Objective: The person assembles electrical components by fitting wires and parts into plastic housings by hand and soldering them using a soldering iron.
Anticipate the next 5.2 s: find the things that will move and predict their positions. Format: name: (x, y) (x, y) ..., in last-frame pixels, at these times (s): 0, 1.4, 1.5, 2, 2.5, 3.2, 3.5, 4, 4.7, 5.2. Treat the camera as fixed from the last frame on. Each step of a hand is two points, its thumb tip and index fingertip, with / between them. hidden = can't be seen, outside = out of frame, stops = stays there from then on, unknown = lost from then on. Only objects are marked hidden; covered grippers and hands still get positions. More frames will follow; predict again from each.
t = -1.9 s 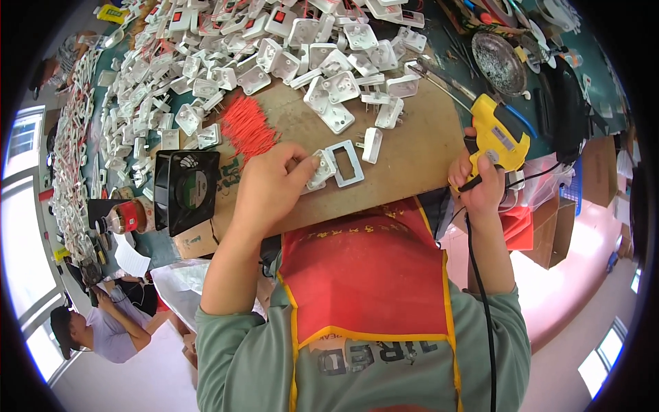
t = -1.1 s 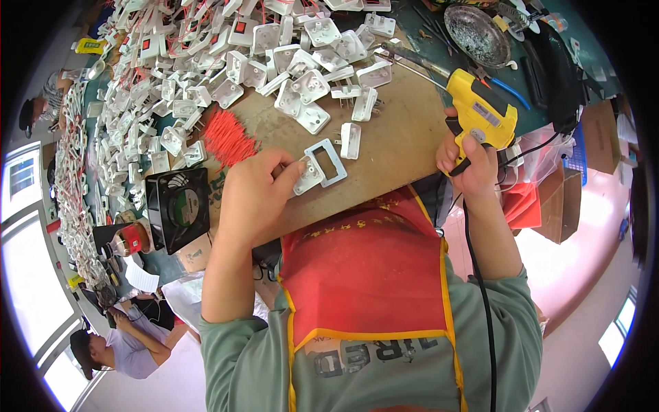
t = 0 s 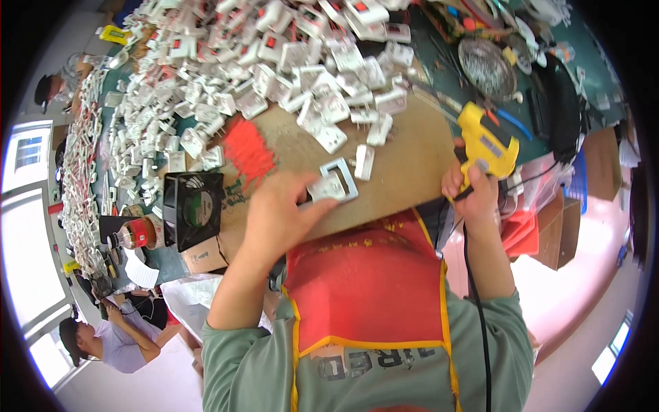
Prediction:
white switch housing with tube neck and wires: hidden hidden hidden hidden (273, 160) (299, 162) (265, 149) (280, 155) (289, 166) (280, 177)
left hand: (328, 203)/(314, 179) outside outside outside (272, 226)/(277, 207) (306, 177)/(294, 163) (285, 175)/(281, 169) (296, 184)/(294, 174) (303, 205)/(298, 203) (295, 212)/(292, 209)
right hand: (474, 167)/(453, 141) (462, 166)/(446, 140) (461, 165)/(446, 140) (461, 165)/(443, 140) (470, 167)/(448, 139) (475, 161)/(452, 134) stops

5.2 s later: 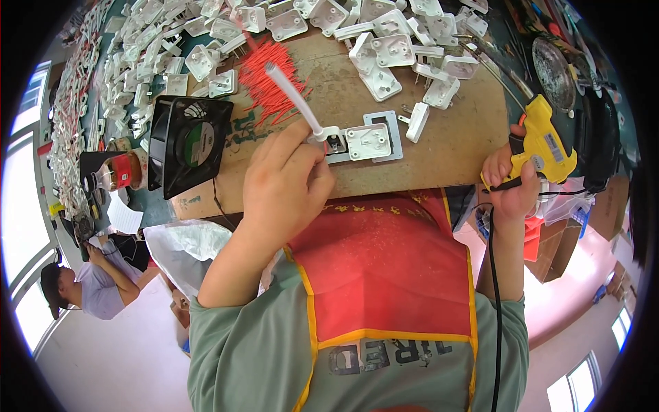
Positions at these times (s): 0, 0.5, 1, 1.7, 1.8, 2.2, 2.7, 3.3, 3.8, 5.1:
yellow soldering gun: (543, 134) (544, 135) (545, 137) (547, 142) (546, 140) (545, 141) (545, 142) (516, 181) (511, 187) (497, 179)
white switch housing with tube neck and wires: (309, 115) (317, 112) (316, 110) (323, 103) (324, 103) (317, 107) (326, 90) (322, 89) (322, 87) (322, 78)
left hand: (319, 162)/(318, 157) (316, 163)/(315, 154) (314, 168)/(316, 156) (343, 138)/(354, 128) (343, 138)/(354, 128) (342, 151)/(344, 141) (345, 163)/(353, 147) (356, 139)/(355, 126) (341, 147)/(343, 135) (361, 139)/(361, 130)
right hand: (533, 165)/(510, 123) (534, 165)/(510, 124) (535, 169)/(510, 124) (536, 175)/(511, 128) (535, 174)/(510, 128) (534, 174)/(510, 128) (535, 175)/(511, 128) (509, 239)/(491, 173) (506, 246)/(485, 182) (495, 234)/(484, 181)

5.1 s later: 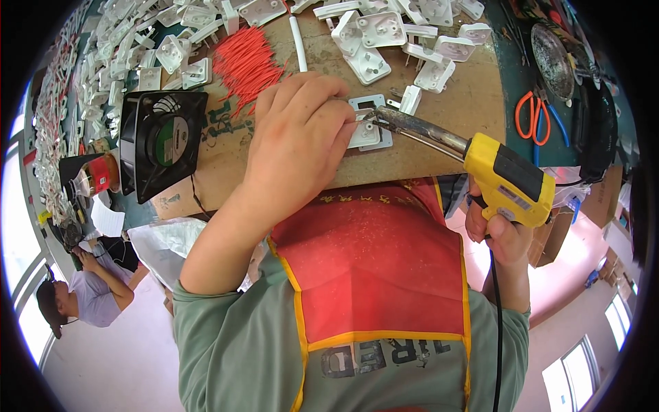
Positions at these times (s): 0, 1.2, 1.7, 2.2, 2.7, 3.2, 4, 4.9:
yellow soldering gun: (494, 168) (494, 165) (493, 167) (492, 168) (511, 171) (512, 173) (512, 176) (490, 172)
left hand: (347, 126)/(346, 117) (347, 124)/(345, 118) (347, 124)/(345, 118) (346, 124)/(343, 117) (347, 123)/(345, 117) (347, 124)/(345, 117) (333, 126)/(331, 114) (346, 122)/(344, 116)
right hand: (493, 227)/(480, 169) (489, 222)/(482, 169) (486, 224)/(481, 172) (494, 222)/(475, 173) (511, 236)/(480, 174) (513, 238)/(483, 175) (509, 235)/(487, 176) (482, 227)/(477, 170)

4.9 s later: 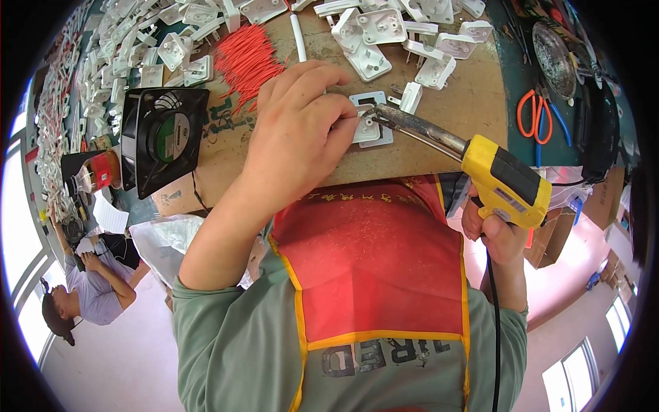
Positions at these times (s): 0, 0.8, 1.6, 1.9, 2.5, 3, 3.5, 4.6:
yellow soldering gun: (491, 170) (503, 169) (591, 144) (560, 143) (549, 134) stops
white switch housing with tube neck and wires: (302, 53) (301, 52) (302, 49) (300, 52) (301, 52) (302, 54) (293, 30) (296, 92)
left hand: (347, 119)/(344, 112) (349, 119)/(344, 111) (341, 120)/(336, 115) (347, 119)/(342, 113) (347, 120)/(342, 112) (320, 61)/(303, 50) (315, 74)/(311, 59) (291, 170)/(306, 159)
right hand: (483, 225)/(478, 168) (501, 228)/(478, 172) (567, 152)/(565, 135) (544, 171)/(529, 129) (534, 164)/(515, 120) stops

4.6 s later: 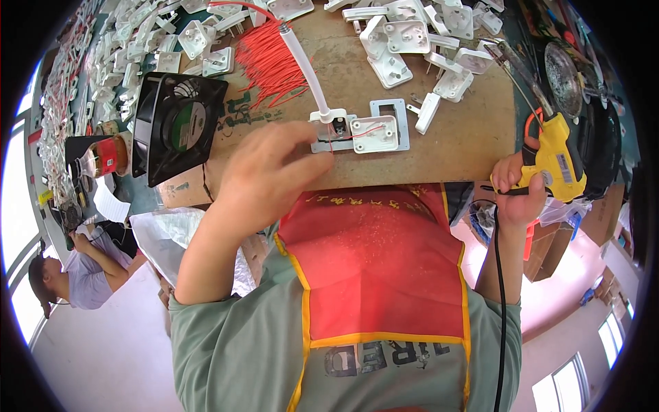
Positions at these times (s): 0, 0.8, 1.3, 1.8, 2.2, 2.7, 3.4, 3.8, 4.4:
yellow soldering gun: (556, 149) (520, 201) (478, 191) (473, 188) (480, 193) (489, 192) (523, 185) (522, 186) (502, 189)
left hand: (306, 169)/(323, 159) (325, 146)/(330, 136) (328, 142)/(331, 134) unknown
right hand: (543, 178)/(524, 134) (499, 252)/(482, 187) (466, 243)/(456, 196) (460, 237)/(455, 193) (465, 245)/(458, 196) (485, 256)/(463, 187) (510, 251)/(487, 175) (505, 249)/(483, 176) (492, 252)/(470, 177)

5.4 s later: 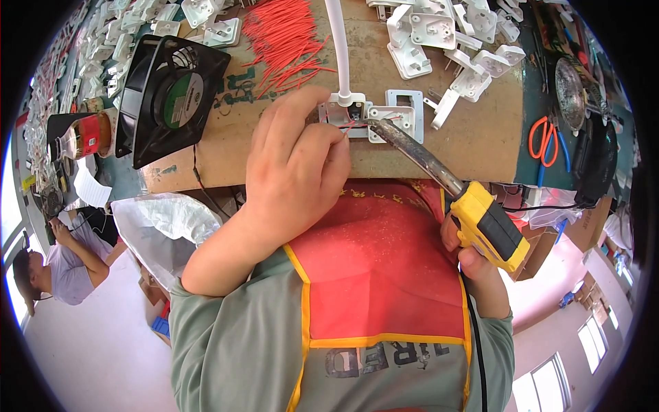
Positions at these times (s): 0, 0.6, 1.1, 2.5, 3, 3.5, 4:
yellow soldering gun: (477, 213) (475, 208) (474, 207) (483, 206) (494, 205) (498, 206) (508, 209)
short red wire: (351, 127) (349, 126) hidden (349, 126) (348, 127) (342, 134) (336, 141)
right hand: (455, 255)/(455, 245) (455, 248)/(447, 229) (451, 247)/(450, 237) (462, 250)/(453, 224) (480, 259)/(464, 209) (480, 258)/(470, 196) (492, 262)/(476, 196)

